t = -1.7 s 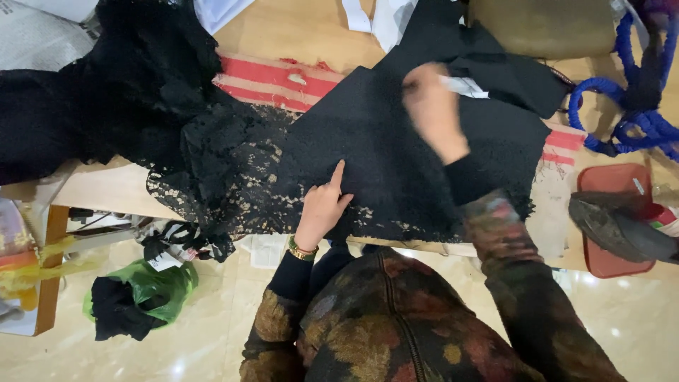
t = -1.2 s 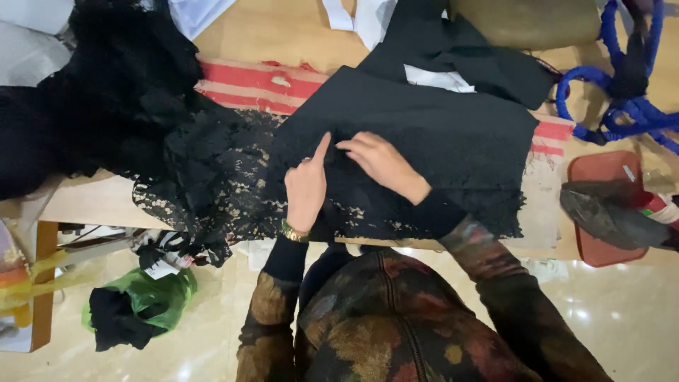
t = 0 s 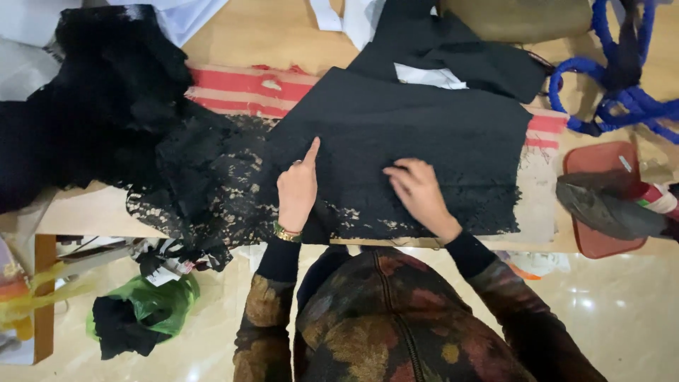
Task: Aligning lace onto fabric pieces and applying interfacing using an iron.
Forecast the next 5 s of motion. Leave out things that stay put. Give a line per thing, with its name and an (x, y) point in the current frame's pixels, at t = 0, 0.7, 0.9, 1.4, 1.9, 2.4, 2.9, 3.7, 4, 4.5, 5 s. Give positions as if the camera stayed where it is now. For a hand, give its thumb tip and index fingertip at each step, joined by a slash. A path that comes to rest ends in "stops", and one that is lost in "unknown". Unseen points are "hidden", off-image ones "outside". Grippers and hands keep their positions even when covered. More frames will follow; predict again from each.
left hand: (312, 167)/(319, 140) (376, 166)/(400, 145) (377, 167)/(401, 144) (379, 168)/(397, 156) (385, 174)/(387, 170) (390, 174)/(392, 168) (402, 174)/(406, 163) (399, 176)/(403, 163) stops
right hand: (393, 178)/(384, 171) (430, 155)/(420, 149) (424, 149)/(421, 140) (420, 143)/(424, 143) (416, 175)/(419, 174) (419, 166)/(423, 165) (420, 170)/(420, 167) (421, 154)/(419, 152) (418, 154)/(416, 154) (410, 156)/(413, 165) (559, 108)/(577, 93)

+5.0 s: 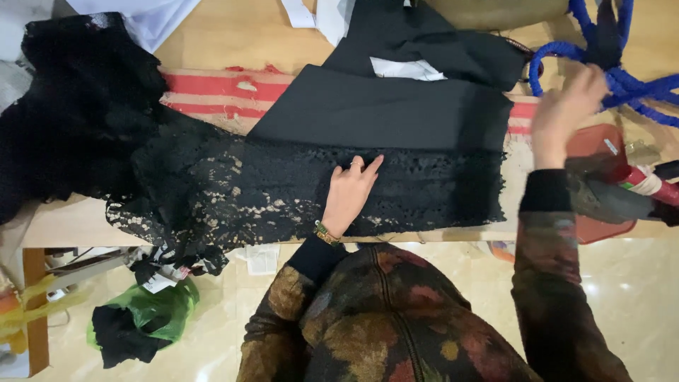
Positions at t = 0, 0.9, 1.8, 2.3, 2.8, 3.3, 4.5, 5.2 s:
black fabric strip: hidden hidden hidden (381, 200) (391, 149) (389, 162) (380, 156) (391, 154)
left hand: (375, 175)/(379, 157) (352, 190)/(351, 180) (353, 191)/(351, 176) (383, 156)/(392, 138) (309, 132)/(305, 120) (323, 161)/(297, 149) (307, 162)/(301, 163) (343, 150)/(335, 144)
right hand: (537, 96)/(553, 81) (459, 142)/(460, 127) (464, 152)/(470, 134) (415, 240)/(387, 217) (475, 153)/(470, 136) (395, 154)/(393, 150) (505, 108)/(513, 102) (438, 150)/(445, 145)

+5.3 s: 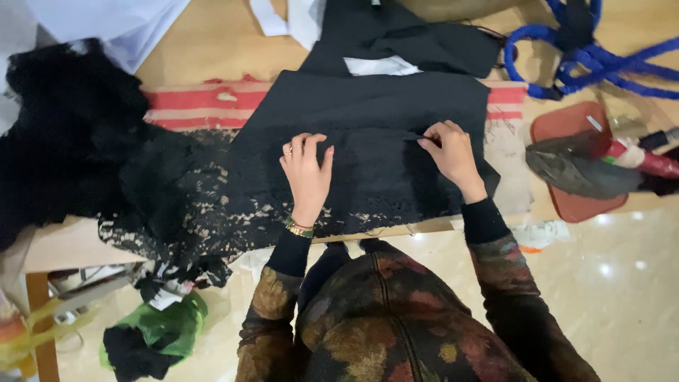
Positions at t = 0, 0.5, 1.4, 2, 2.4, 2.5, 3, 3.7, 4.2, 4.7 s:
black fabric strip: (373, 149) (498, 221) (523, 311) (456, 245) (425, 179) (423, 174) (436, 132) (461, 102) (407, 206) (370, 193)
left hand: (330, 149)/(322, 143) (357, 165)/(351, 157) (421, 241)/(420, 234) (413, 195)/(447, 202) (383, 186)/(402, 185) (389, 188)/(396, 171) (393, 163)/(394, 156) (370, 150)/(375, 143) (380, 165)/(392, 164) (364, 169)/(374, 167)
right hand: (422, 143)/(428, 138) (580, 261)/(586, 267) (535, 295)/(537, 290) (473, 182)/(465, 176) (439, 121)/(436, 122) (436, 111)/(431, 114) (473, 74)/(468, 74) (534, 56)/(531, 59) (389, 193)/(379, 183) (390, 121)/(352, 139)

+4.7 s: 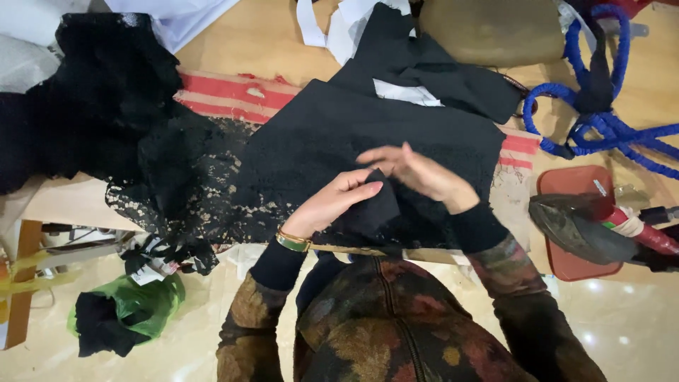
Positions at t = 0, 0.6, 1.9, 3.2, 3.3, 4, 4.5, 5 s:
black fabric strip: (373, 210) (397, 185) (385, 160) (372, 164) (372, 162) (359, 160) (373, 156) (370, 166)
left hand: (373, 186)/(382, 186) (348, 170)/(349, 168) (305, 144)/(298, 135) (280, 172)/(263, 169) (282, 174)/(266, 170) (245, 144)/(244, 149) (342, 167)/(342, 156) (461, 195)/(472, 164)
right hand: (407, 146)/(367, 155) (455, 190)/(452, 185) (473, 162)/(474, 160) (469, 160)/(472, 156) (469, 161)/(472, 156) (470, 161)/(473, 158) (491, 153)/(482, 152) (489, 166)/(492, 161)

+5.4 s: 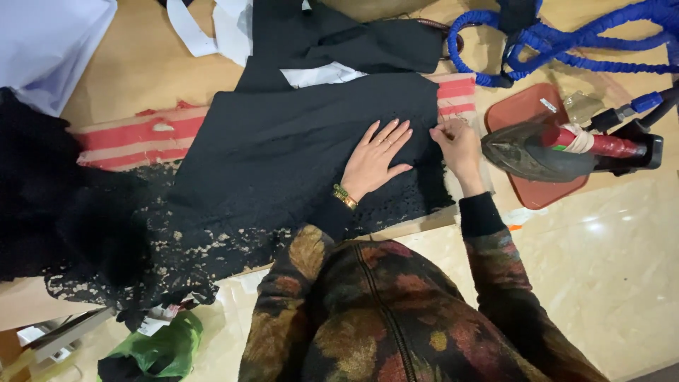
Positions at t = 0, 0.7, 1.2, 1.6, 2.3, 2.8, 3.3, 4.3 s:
left hand: (412, 168)/(413, 130) (414, 167)/(419, 133) (413, 168)/(417, 135) (413, 168)/(415, 132) (413, 169)/(413, 131) (332, 173)/(304, 142) (237, 197)/(202, 187) (176, 210)/(162, 215)
right hand: (433, 128)/(435, 128) (441, 146)/(446, 140) (433, 134)/(433, 125) (425, 129)/(433, 126) (409, 142)/(415, 117) (375, 160)/(382, 128) stops

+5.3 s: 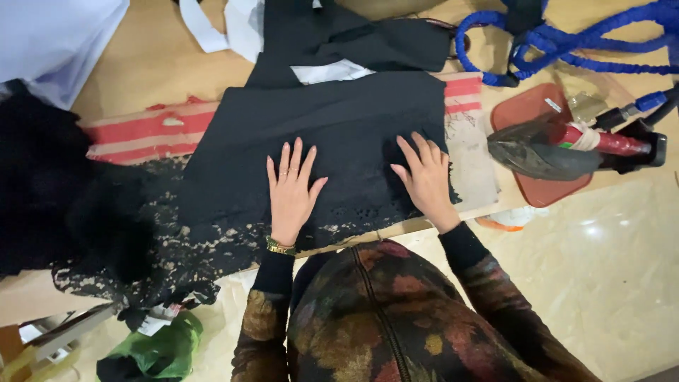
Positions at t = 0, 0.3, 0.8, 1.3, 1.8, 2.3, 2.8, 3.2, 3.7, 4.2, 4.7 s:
white interfacing strip: (213, 41) (213, 41) (213, 41) (206, 12) outside outside (258, 29) (333, 98) (384, 121) (349, 195) (336, 139)
left hand: (325, 175)/(313, 148) (328, 176)/(317, 146) (324, 178)/(309, 146) (288, 210)/(265, 186) (258, 236)/(238, 215) (257, 233)/(243, 213) (242, 186)/(222, 160) (328, 121)/(299, 62) (353, 125)/(356, 127) (266, 211)/(270, 222) (255, 157)/(253, 163)
right hand: (394, 164)/(400, 142) (417, 158)/(433, 133) (415, 135)/(429, 108) (216, 49)/(216, 33) outside outside outside (403, 63)/(341, 76) (375, 146)/(391, 80) (437, 185)/(428, 194) (415, 136)/(418, 150)

